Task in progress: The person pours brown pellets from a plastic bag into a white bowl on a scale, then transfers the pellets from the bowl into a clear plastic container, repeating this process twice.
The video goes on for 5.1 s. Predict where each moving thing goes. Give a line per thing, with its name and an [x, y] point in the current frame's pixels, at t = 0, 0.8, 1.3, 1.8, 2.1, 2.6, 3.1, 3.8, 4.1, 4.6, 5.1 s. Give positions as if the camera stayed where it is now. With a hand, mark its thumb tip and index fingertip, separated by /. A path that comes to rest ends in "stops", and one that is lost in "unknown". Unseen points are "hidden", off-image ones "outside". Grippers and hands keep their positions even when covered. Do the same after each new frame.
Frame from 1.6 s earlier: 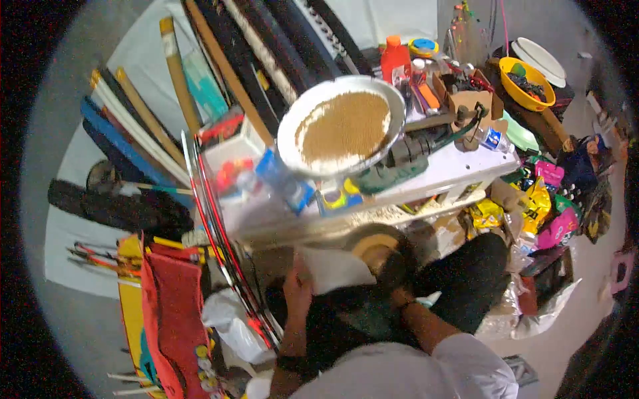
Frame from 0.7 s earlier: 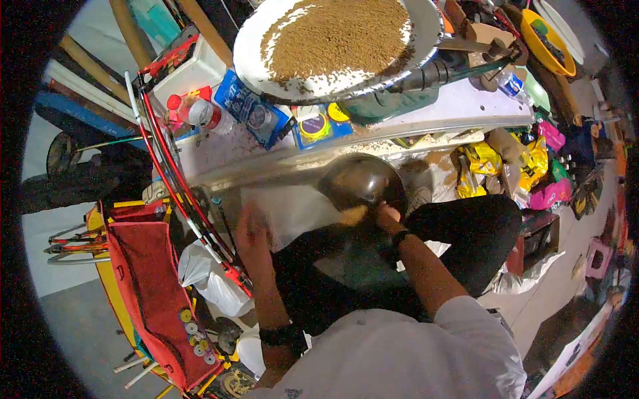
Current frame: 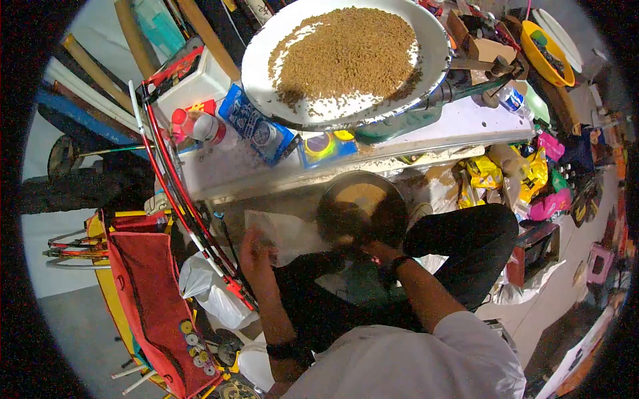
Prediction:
clear plastic scoop with handle: [359, 205] [359, 210] [441, 258] [561, 182] outside outside outside [346, 251] [355, 226] [356, 212] [358, 209]
small clear plastic bag: [285, 236] [280, 247] [337, 256] [337, 273] [334, 278] [326, 281] [325, 283] [271, 291] [256, 283] [251, 304] [267, 286]
left hand: [264, 248]/[252, 228] [255, 254]/[257, 242] [323, 248]/[324, 238] [324, 261]/[331, 257] [317, 272]/[324, 268] [314, 277]/[321, 272] [315, 278]/[323, 274] [247, 283]/[254, 278] [233, 281]/[237, 274] [221, 306]/[224, 299] [234, 287]/[238, 282]
right hand: [364, 254]/[366, 257] [383, 234]/[382, 246] [474, 325]/[461, 325] [576, 288]/[541, 284] [563, 122]/[529, 147] [464, 86]/[481, 81] [474, 84]/[481, 63] [426, 311]/[434, 296] [396, 243]/[401, 237] [378, 229]/[383, 223] [376, 242]/[378, 238]

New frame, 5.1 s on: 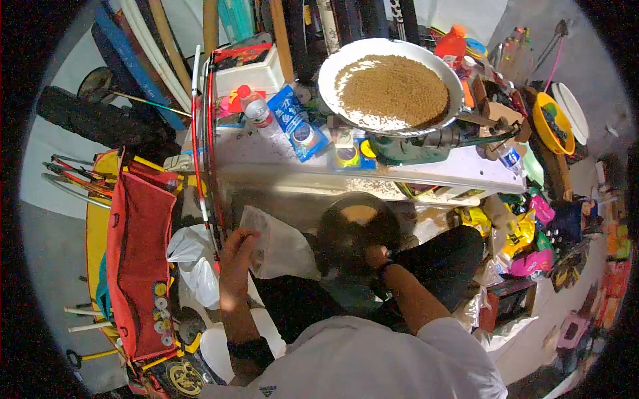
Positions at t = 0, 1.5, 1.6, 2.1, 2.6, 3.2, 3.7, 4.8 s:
clear plastic scoop with handle: [357, 225] [396, 248] [430, 249] [514, 77] [446, 31] [461, 36] [386, 247] [362, 228]
small clear plastic bag: [280, 247] [264, 259] [269, 258] [278, 270] [266, 269] [281, 263] [271, 242] [282, 232]
left hand: [251, 240]/[255, 237] [245, 257]/[247, 252] [248, 256]/[251, 251] [261, 262]/[267, 259] [254, 267]/[259, 263] [270, 259]/[274, 256] [256, 240]/[262, 235] [263, 232]/[269, 226]
right hand: [366, 258]/[368, 256] [426, 297]/[414, 289] [449, 313]/[436, 300] [528, 132]/[518, 136] [480, 97]/[485, 102] [495, 157]/[503, 142] [416, 284]/[423, 274] [374, 252]/[376, 254]

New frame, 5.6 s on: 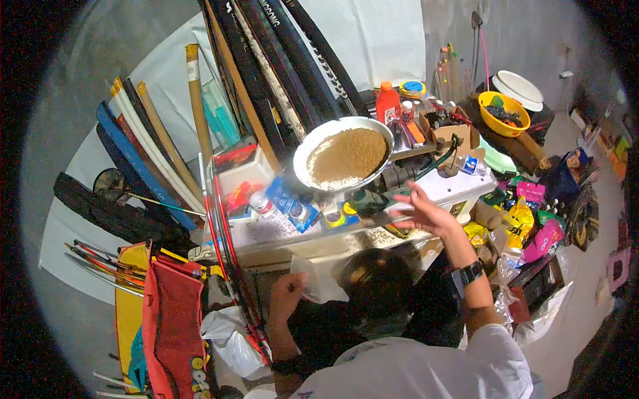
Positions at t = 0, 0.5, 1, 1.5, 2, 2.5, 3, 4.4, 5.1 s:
small clear plastic bag: [318, 280] [315, 303] [331, 303] [343, 264] [357, 272] [323, 242] [352, 278] [360, 271] [359, 269]
white enamel bowl with blue emblem: [344, 155] [343, 154] [355, 157] [418, 238] [413, 275] [432, 264] [443, 259] [439, 243] [437, 250]
left hand: [301, 282]/[303, 275] [305, 308]/[309, 295] [314, 307]/[317, 287] [333, 263]/[324, 248] [349, 272]/[348, 268] [301, 237]/[304, 236] [340, 273]/[340, 276] [369, 269]/[371, 267] [404, 299]/[407, 303]
right hand: [414, 192]/[405, 186] [378, 153]/[372, 157] [407, 158]/[400, 152] [474, 253]/[472, 231] [458, 287]/[457, 274] [476, 283]/[475, 271] [484, 281]/[484, 276] [478, 261]/[477, 255] [472, 275]/[475, 265]

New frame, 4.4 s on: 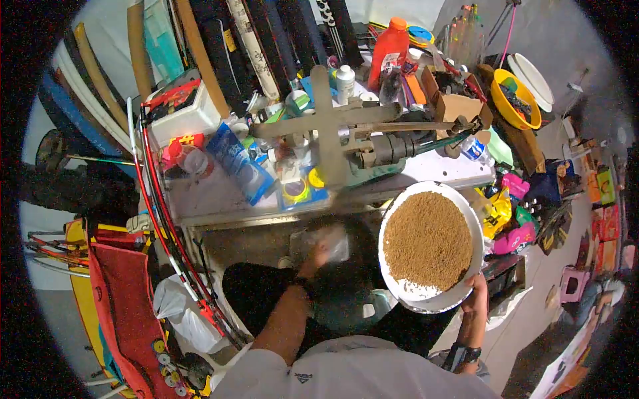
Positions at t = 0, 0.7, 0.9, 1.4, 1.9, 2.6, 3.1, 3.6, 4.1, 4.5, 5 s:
clear plastic scoop with handle: hidden hidden [338, 254] [322, 278] [316, 299] [306, 299] [312, 287] [323, 286] stops
white enamel bowl with blue emblem: [430, 247] [421, 247] [415, 253] [412, 268] [388, 282] [376, 278] [381, 286] [389, 286] [381, 284] [378, 286] [376, 288]
left hand: [335, 250]/[336, 245] [368, 277]/[370, 281] [362, 276]/[364, 280] [336, 299]/[337, 301] [327, 319]/[328, 313] [327, 319]/[323, 317] [333, 314]/[332, 308] stops
right hand: [470, 279]/[469, 269] [457, 288]/[460, 272] [451, 290]/[451, 276] [452, 297]/[452, 283] [439, 294]/[437, 280] [425, 277]/[423, 256] [425, 287]/[431, 261] [426, 291]/[440, 263] [419, 287]/[432, 259] [415, 291]/[429, 263] [410, 295]/[419, 269]

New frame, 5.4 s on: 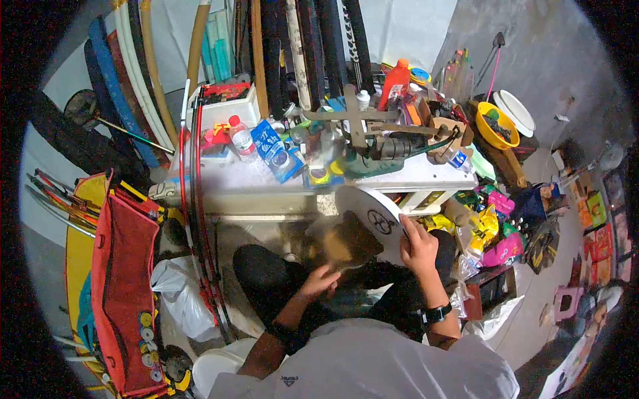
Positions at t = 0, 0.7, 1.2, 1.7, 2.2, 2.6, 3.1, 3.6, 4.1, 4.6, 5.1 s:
clear plastic scoop with handle: [333, 241] [338, 244] [338, 247] [320, 242] [309, 237] [323, 238] [362, 230] [379, 227] [380, 223] [387, 233] [385, 230]
white enamel bowl with blue emblem: [375, 223] [363, 221] [362, 225] [387, 128] [355, 113] [351, 110] [355, 114] stops
left hand: [339, 273]/[340, 272] [337, 269]/[336, 279] [336, 279]/[335, 282] [318, 284]/[315, 283] [313, 285]/[310, 278] [321, 285]/[318, 282] [358, 272]/[354, 272] [372, 274]/[375, 263] [344, 229]/[345, 230] [364, 242]/[358, 239] [346, 237]/[339, 235]
right hand: [406, 242]/[405, 215] [403, 232]/[399, 229] [406, 226]/[404, 224] [439, 149]/[440, 139] [401, 119]/[402, 110] [408, 114]/[411, 120] [371, 254]/[364, 275] [367, 252]/[352, 253] [376, 248]/[377, 258] [383, 256]/[383, 265] [380, 253]/[380, 262]

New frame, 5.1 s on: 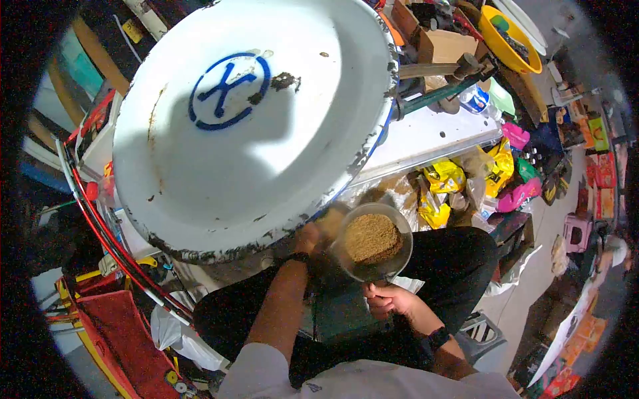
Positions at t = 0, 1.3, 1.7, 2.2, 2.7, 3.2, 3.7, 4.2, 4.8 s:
clear plastic scoop with handle: [373, 242] [369, 248] [362, 247] [361, 278] [383, 294] [372, 309] [354, 330] [345, 333] [330, 316]
small clear plastic bag: hidden [295, 246] [300, 250] [325, 265] [319, 305] [304, 333] [293, 345] [289, 325] [286, 351]
left hand: [324, 227]/[314, 224] [325, 270]/[319, 269] [315, 256]/[309, 253] [310, 262]/[311, 261] [328, 288]/[327, 286] [331, 302]/[324, 298] [323, 319]/[320, 312] [320, 295]/[317, 289] [310, 309]/[302, 307]
right hand: [372, 284]/[374, 297] [368, 280]/[372, 290] [362, 276]/[366, 286] [363, 311]/[369, 323] [380, 330]/[386, 339] [375, 345]/[384, 350] [369, 365]/[381, 366] [360, 367]/[370, 364] [356, 361]/[369, 350]

